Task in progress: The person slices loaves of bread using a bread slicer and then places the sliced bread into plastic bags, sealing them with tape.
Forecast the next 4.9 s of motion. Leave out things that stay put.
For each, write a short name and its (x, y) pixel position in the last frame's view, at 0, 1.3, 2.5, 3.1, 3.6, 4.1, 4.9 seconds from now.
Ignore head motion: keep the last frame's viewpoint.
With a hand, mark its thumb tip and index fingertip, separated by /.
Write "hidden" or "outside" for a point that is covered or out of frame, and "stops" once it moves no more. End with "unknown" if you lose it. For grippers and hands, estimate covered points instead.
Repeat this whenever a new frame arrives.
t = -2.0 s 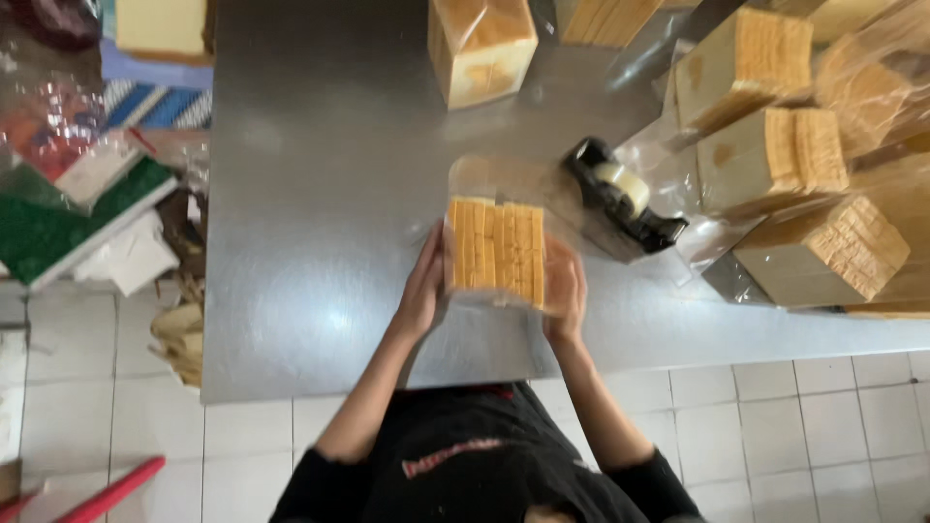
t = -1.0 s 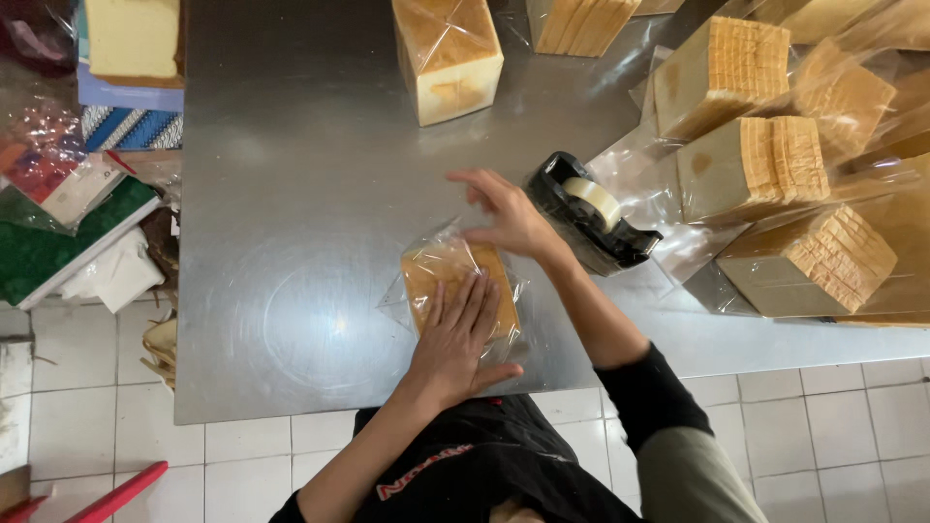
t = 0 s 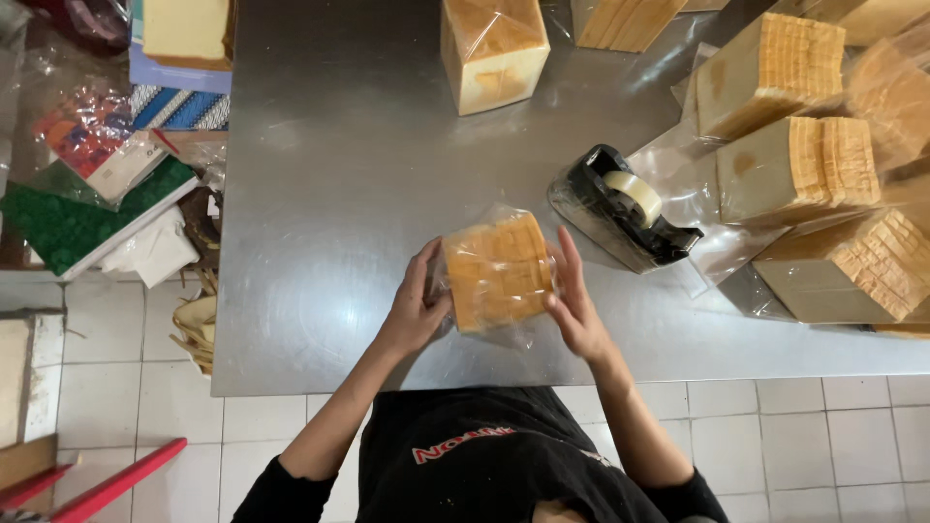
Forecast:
bagged sliced bread loaf: (497, 273) (608, 233) (633, 225) (502, 267) (500, 264) (506, 264) (498, 260)
left hand: (455, 300)/(439, 246) (605, 226)/(587, 228) (608, 295)/(610, 294) (443, 278)/(445, 232) (487, 345)/(487, 261) (522, 347)/(511, 275) (471, 353)/(464, 267)
right hand: (555, 295)/(567, 235) (663, 295)/(659, 296) (654, 244)/(679, 210) (526, 253)/(489, 251) (639, 236)/(634, 219) (571, 261)/(566, 229) (526, 305)/(507, 271)

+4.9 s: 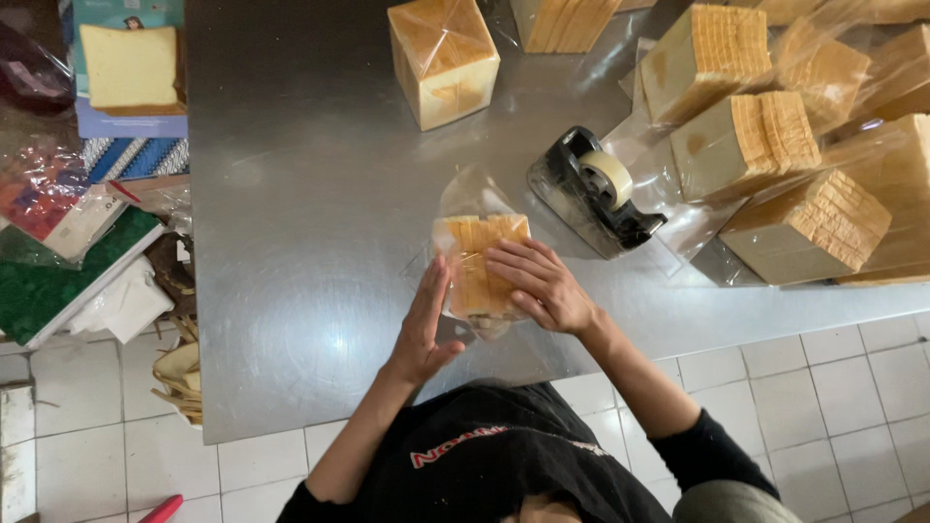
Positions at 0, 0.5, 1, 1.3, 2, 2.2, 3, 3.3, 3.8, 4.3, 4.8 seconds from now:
bagged sliced bread loaf: (484, 267) (475, 265) (484, 269) (492, 275) (489, 274) (490, 275) (443, 281) (435, 279) (421, 271) (443, 237) (434, 226)
left hand: (468, 361)/(452, 278) (498, 338)/(486, 263) (491, 327)/(486, 297) (497, 332)/(493, 286) (492, 347)/(477, 286) (453, 352)/(407, 269) (420, 291)/(438, 256) (382, 321)/(397, 323) (394, 325)/(370, 279) (421, 290)/(398, 246) (355, 237)/(354, 212)
right hand: (516, 308)/(494, 277) (537, 310)/(521, 282) (502, 293)/(482, 282) (506, 361)/(523, 311) (517, 345)/(530, 284) (559, 292)/(569, 257) (495, 251)/(484, 234) (474, 271)/(448, 258) (451, 309)/(422, 273) (446, 274)/(434, 224) (434, 273)/(435, 206)

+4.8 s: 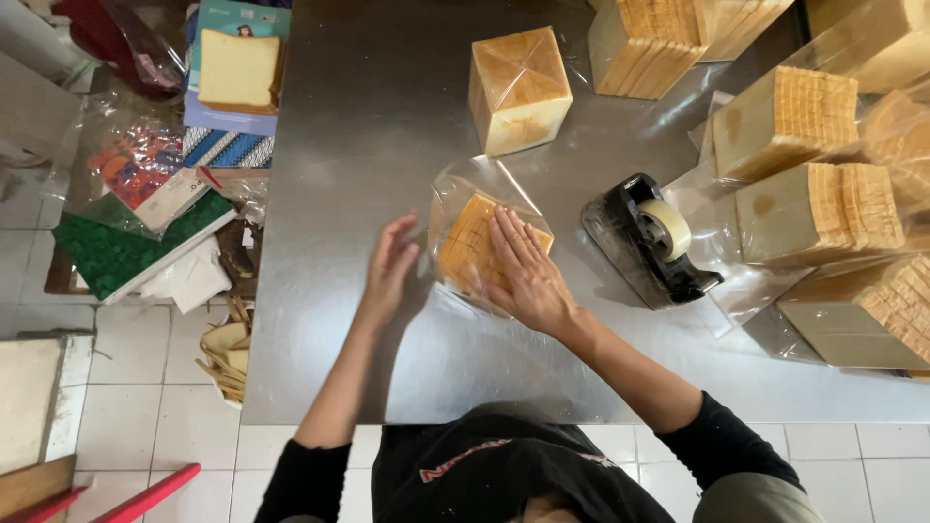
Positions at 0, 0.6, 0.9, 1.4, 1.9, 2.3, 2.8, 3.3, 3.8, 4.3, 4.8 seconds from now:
bagged sliced bread loaf: (488, 250) (499, 258) (502, 260) (503, 261) (504, 255) (506, 276) (502, 271) (500, 270) (508, 272) stops
left hand: (413, 250)/(414, 226) (477, 290)/(493, 218) (493, 309)/(490, 308) (434, 261)/(440, 243) (523, 304)/(543, 249) (562, 360)/(562, 280) (564, 353)/(562, 286) (566, 354)/(566, 292) (526, 282)/(542, 250) (538, 332)/(553, 239) (550, 340)/(546, 228)
right hand: (481, 294)/(491, 231) (484, 319)/(479, 241) (492, 314)/(483, 240) (484, 318)/(481, 236) (509, 330)/(497, 309) (550, 257)/(559, 230) (516, 221)/(535, 212) (511, 203)/(516, 176) (700, 274)/(709, 271) (718, 322)/(719, 327) (535, 282)/(560, 228)

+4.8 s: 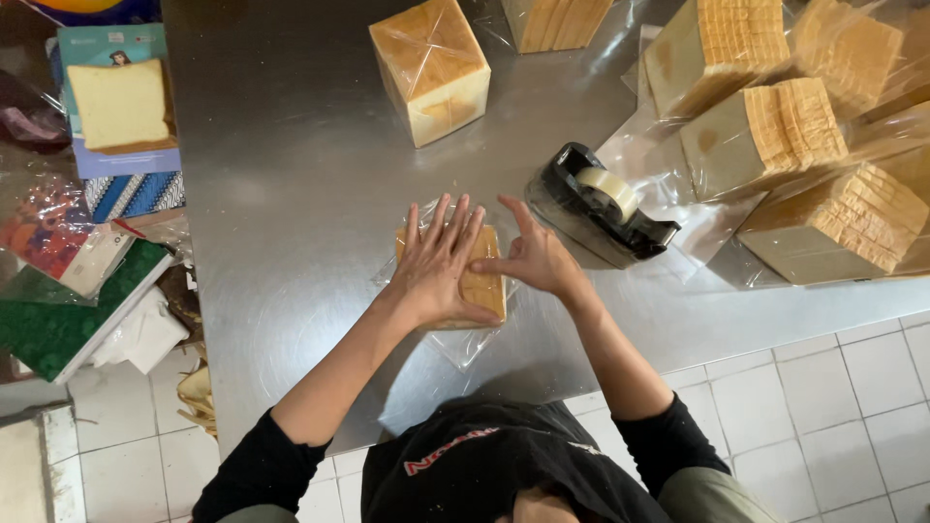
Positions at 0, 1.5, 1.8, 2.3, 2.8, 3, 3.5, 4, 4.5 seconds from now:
bagged sliced bread loaf: (453, 276) (456, 275) (441, 275) (446, 276) (449, 279) (468, 297) (506, 295) (512, 294) (514, 288)
left hand: (507, 337)/(481, 219) (434, 305)/(449, 289) (429, 301)/(444, 289) (427, 302)/(429, 268) (341, 277)/(403, 271) (434, 276)/(447, 260) (526, 337)/(517, 295) (518, 315)/(522, 303) (459, 302)/(453, 260)
right hand: (483, 277)/(499, 212) (648, 226)/(659, 217) (690, 246)/(691, 250) (485, 287)/(456, 241) (495, 371)/(490, 303) (514, 383)/(528, 366) (653, 233)/(660, 223) (697, 229)/(700, 235) (568, 256)/(579, 242)

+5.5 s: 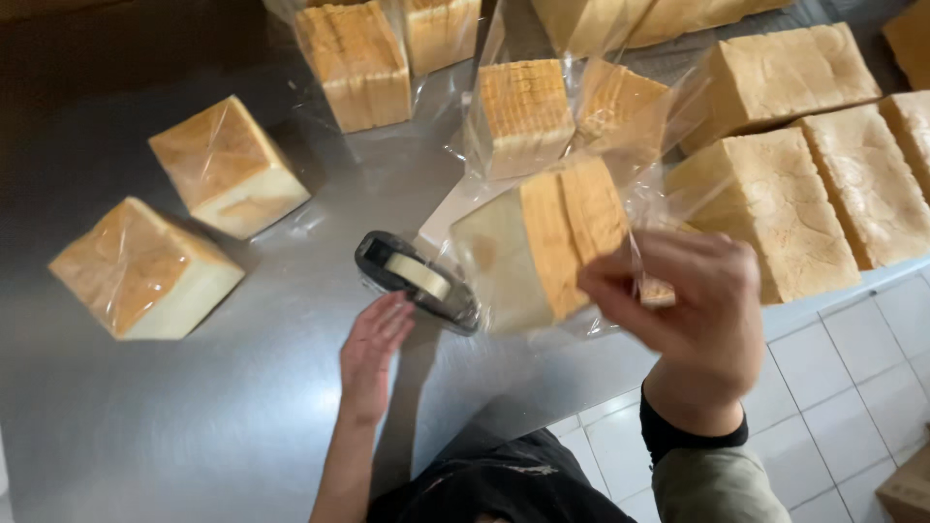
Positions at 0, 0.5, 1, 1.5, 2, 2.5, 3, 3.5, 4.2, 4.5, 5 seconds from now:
bagged sliced bread loaf: (541, 247) (340, 390) (369, 375) (346, 367) (352, 393) (352, 387) (361, 386) (357, 385) (353, 391) (363, 396) (357, 409)
black tape dispenser: (417, 282) (417, 282) (417, 282) (417, 282) (417, 282) (417, 282) (432, 269) (412, 296) stops
left hand: (383, 353)/(385, 308) (248, 456)/(244, 414) (285, 437)/(293, 401) (323, 444)/(306, 380) (379, 487)/(341, 406) (365, 459)/(355, 390) (390, 440)/(356, 347) (397, 449)/(348, 345) (294, 383)/(304, 370) (299, 403)/(310, 372) (341, 513)/(340, 417)
right hand: (570, 278)/(597, 300) (416, 434)/(407, 410) (389, 397)/(380, 356) (315, 482)/(275, 398) (384, 424)/(374, 403) (452, 311)/(460, 296) (517, 296)/(516, 297) (371, 414)/(364, 320) (313, 386)/(310, 373) (346, 386)/(327, 364) outside/(337, 498)

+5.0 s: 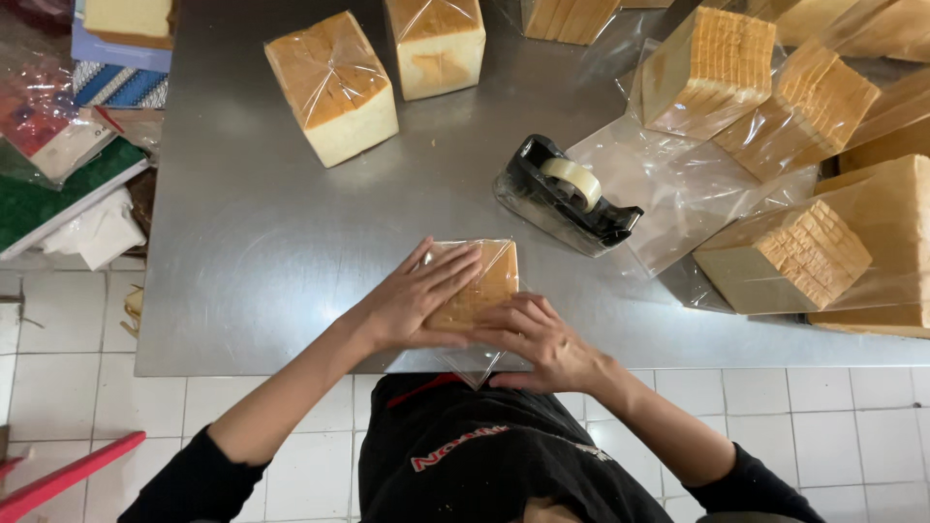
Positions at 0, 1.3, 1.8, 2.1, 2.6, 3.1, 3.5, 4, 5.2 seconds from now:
bagged sliced bread loaf: (469, 288) (461, 291) (467, 295) (481, 270) (483, 275) (485, 277) (484, 274) (400, 249) (298, 159)
bagged sliced bread loaf: (785, 257) (785, 257) (785, 257) (785, 257) (785, 257) (785, 257) (785, 257) (785, 257) (482, 302)
left hand: (471, 350)/(485, 273) (457, 318)/(462, 283) (363, 278)/(416, 257) (462, 234)/(475, 225) (492, 296)/(494, 271) (485, 291)/(491, 281) (480, 299)/(492, 274) (382, 297)/(343, 231) (396, 300)/(404, 270)
right hand: (488, 373)/(472, 335) (537, 282)/(530, 259) (493, 294)/(502, 264) (505, 338)/(517, 321) (615, 216)/(622, 214) (616, 218)/(616, 219) (496, 265)/(511, 215) (464, 315)/(464, 288) (538, 354)/(584, 292)

